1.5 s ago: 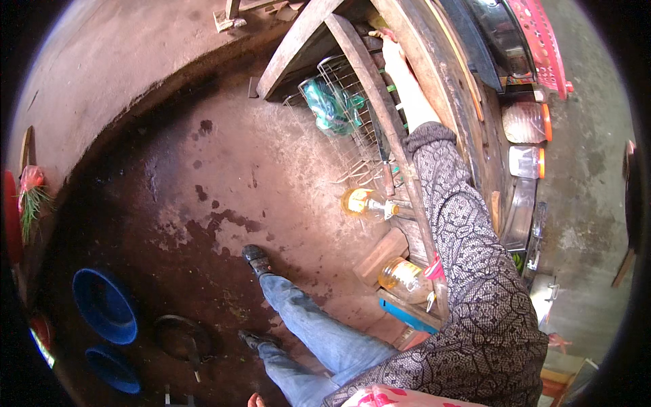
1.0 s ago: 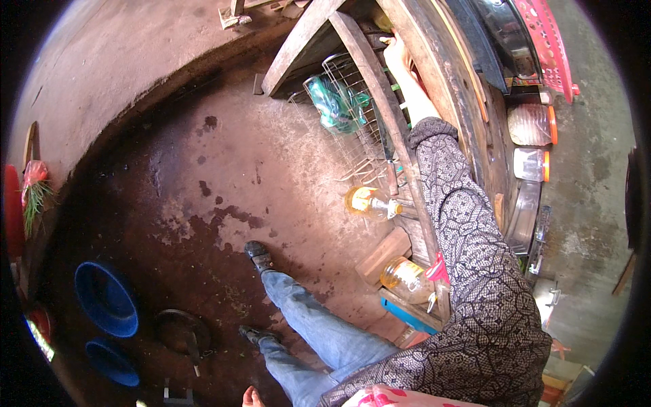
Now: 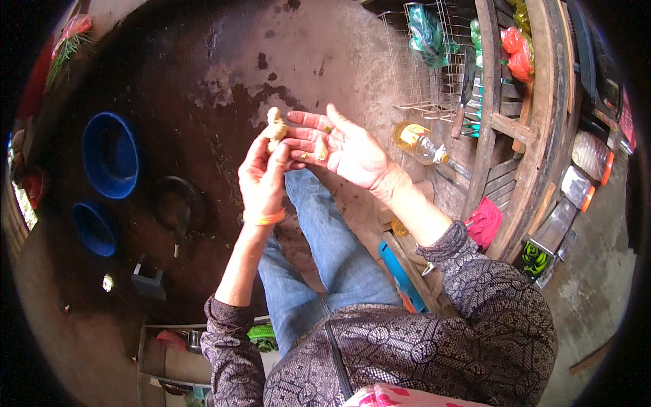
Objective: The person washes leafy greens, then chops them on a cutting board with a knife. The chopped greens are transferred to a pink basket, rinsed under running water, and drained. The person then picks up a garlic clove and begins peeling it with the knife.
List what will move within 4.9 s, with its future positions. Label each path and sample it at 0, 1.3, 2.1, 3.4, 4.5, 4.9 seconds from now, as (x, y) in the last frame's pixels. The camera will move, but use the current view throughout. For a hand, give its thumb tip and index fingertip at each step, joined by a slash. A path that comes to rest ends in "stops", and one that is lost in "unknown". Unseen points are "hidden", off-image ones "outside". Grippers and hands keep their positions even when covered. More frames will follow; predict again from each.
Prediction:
knobby piece of ginger: (276, 129) (241, 254) (252, 217) (232, 322) (167, 350) (117, 327)
small piece of ginger: (321, 150) (250, 237) (446, 58) hidden hidden hidden
left hand: (288, 146)/(281, 124) (248, 259)/(246, 242) (257, 215)/(257, 209) (235, 327)/(231, 318) (166, 352)/(168, 349) (116, 328)/(117, 326)
right hand: (330, 106)/(291, 118) (240, 254)/(234, 232) (434, 51)/(441, 54) (277, 261)/(270, 254) (142, 278)/(143, 270) (140, 281)/(143, 275)

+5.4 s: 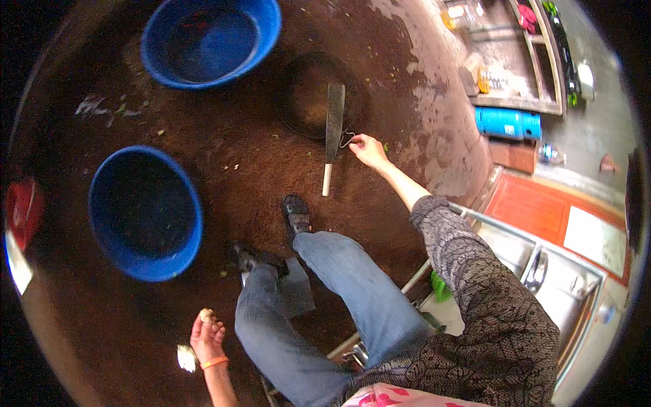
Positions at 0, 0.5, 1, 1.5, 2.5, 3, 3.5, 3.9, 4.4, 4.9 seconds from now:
knobby piece of ginger: (206, 314) (229, 157) (189, 231) (213, 265) (237, 183) (243, 187) stops
long knife with pale handle: (333, 134) (332, 133) (330, 150) (218, 289) (242, 177) (244, 189) (257, 164) (242, 186) (263, 167) (264, 166)
left hand: (205, 317)/(204, 311) (228, 161)/(228, 153) (187, 238)/(186, 221) (208, 274)/(211, 259) (233, 187)/(239, 181) (238, 191)/(241, 180) (246, 195)/(243, 182) (246, 192)/(245, 182) (243, 193)/(248, 184) (241, 192)/(245, 179)
right hand: (351, 145)/(354, 139) (324, 142)/(351, 125) (329, 158)/(327, 142) (249, 301)/(213, 270) (258, 188)/(239, 177) (260, 201)/(242, 177) (267, 177)/(250, 173) (260, 203)/(244, 175) (272, 173)/(255, 173) (272, 170)/(256, 173)

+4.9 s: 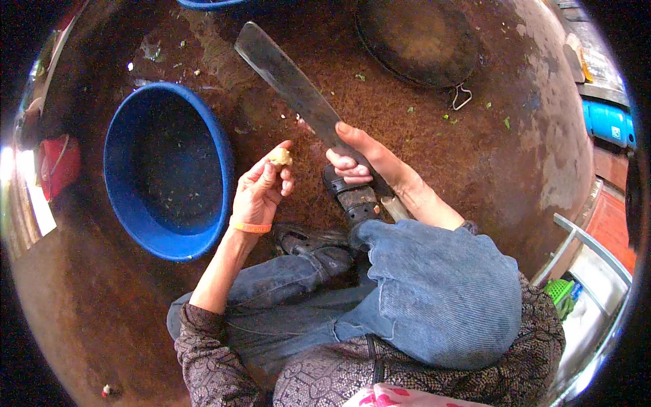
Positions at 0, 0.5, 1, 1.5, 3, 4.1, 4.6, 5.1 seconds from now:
long knife with pale handle: (320, 118) (316, 121) (312, 121) (273, 151) (290, 142) (288, 142) (315, 120) (288, 141)
left hand: (271, 163)/(287, 144) (265, 160)/(285, 145) (263, 157)/(283, 141) (281, 161)/(280, 142) (292, 166)/(284, 158) (277, 155)/(280, 140) (279, 153)/(276, 139) (285, 161)/(278, 144)
right hand: (333, 122)/(308, 134) (337, 124)/(356, 162) (336, 126)/(343, 162) (305, 183)/(284, 138) (318, 145)/(292, 159) (322, 156)/(307, 174) (341, 132)/(344, 166) (319, 154)/(291, 162)

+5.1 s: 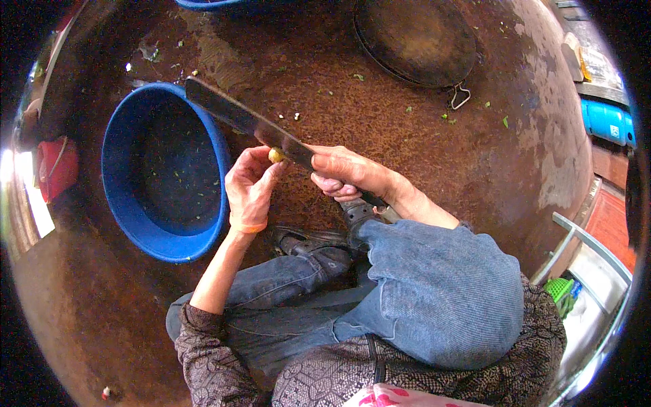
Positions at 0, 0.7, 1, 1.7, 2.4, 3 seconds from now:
knobby piece of ginger: (276, 155) (290, 169) (277, 153) (271, 152) (282, 151) (285, 151)
long knife with pale handle: (285, 143) (298, 133) (286, 142) (281, 145) (313, 117) (295, 127)
left hand: (282, 163)/(275, 146) (295, 175)/(286, 164) (285, 160)/(281, 148) (273, 160)/(272, 156) (277, 157)/(278, 148) (271, 157)/(285, 146)
right hand: (316, 157)/(287, 165) (320, 142)/(294, 153) (323, 162)/(290, 143) (310, 159)/(286, 151) (330, 132)/(306, 140) (325, 150)/(298, 131)

